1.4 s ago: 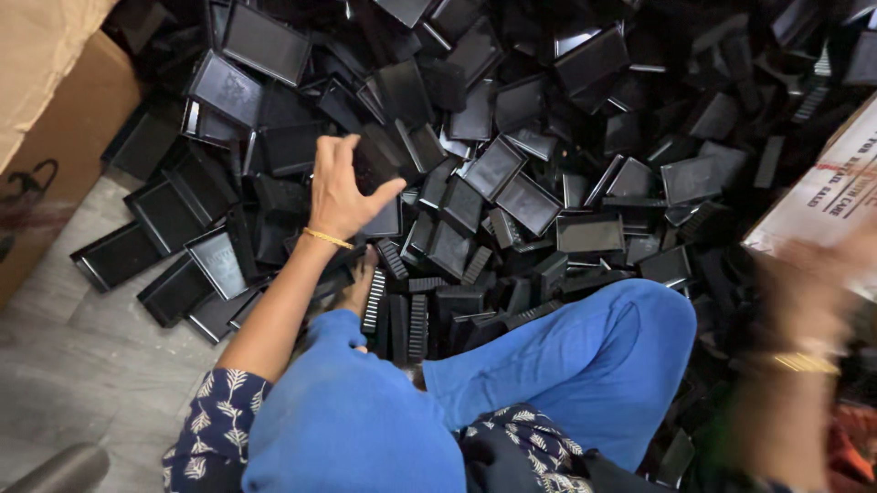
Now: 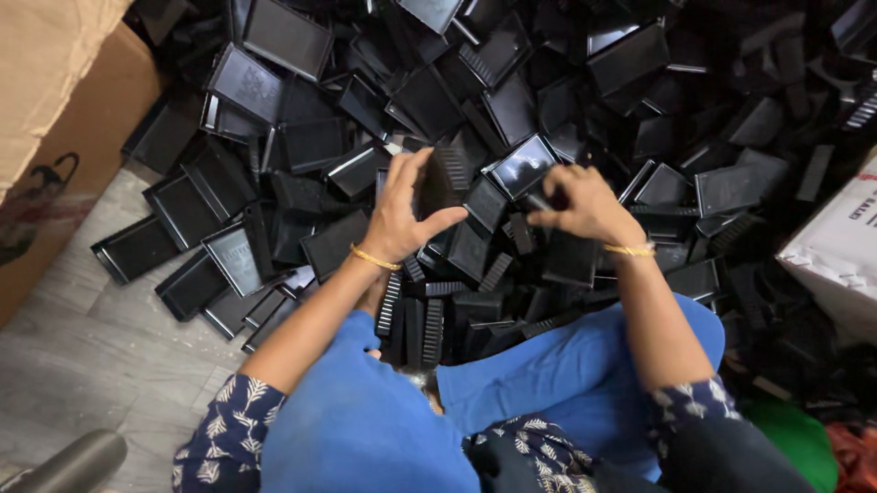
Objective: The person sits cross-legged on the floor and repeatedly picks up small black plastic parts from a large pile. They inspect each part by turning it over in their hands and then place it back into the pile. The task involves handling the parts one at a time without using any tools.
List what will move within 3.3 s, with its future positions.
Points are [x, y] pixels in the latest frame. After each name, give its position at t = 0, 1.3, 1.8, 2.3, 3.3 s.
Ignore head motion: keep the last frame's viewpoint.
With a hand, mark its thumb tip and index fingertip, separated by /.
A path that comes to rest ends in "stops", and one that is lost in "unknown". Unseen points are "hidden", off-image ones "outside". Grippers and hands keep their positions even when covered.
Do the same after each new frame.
black ribbed plastic case half: [441, 181] [490, 211] [501, 192] hidden hidden
black ribbed plastic case half: [539, 203] [519, 198] [505, 176] hidden hidden
left hand: [464, 217]/[430, 148] [503, 248]/[496, 174] [479, 205]/[470, 170] [459, 222]/[449, 180] [418, 236]/[409, 211]
right hand: [536, 226]/[552, 196] [500, 253]/[529, 203] [518, 195]/[515, 165] [863, 288]/outside [557, 265]/[575, 227]

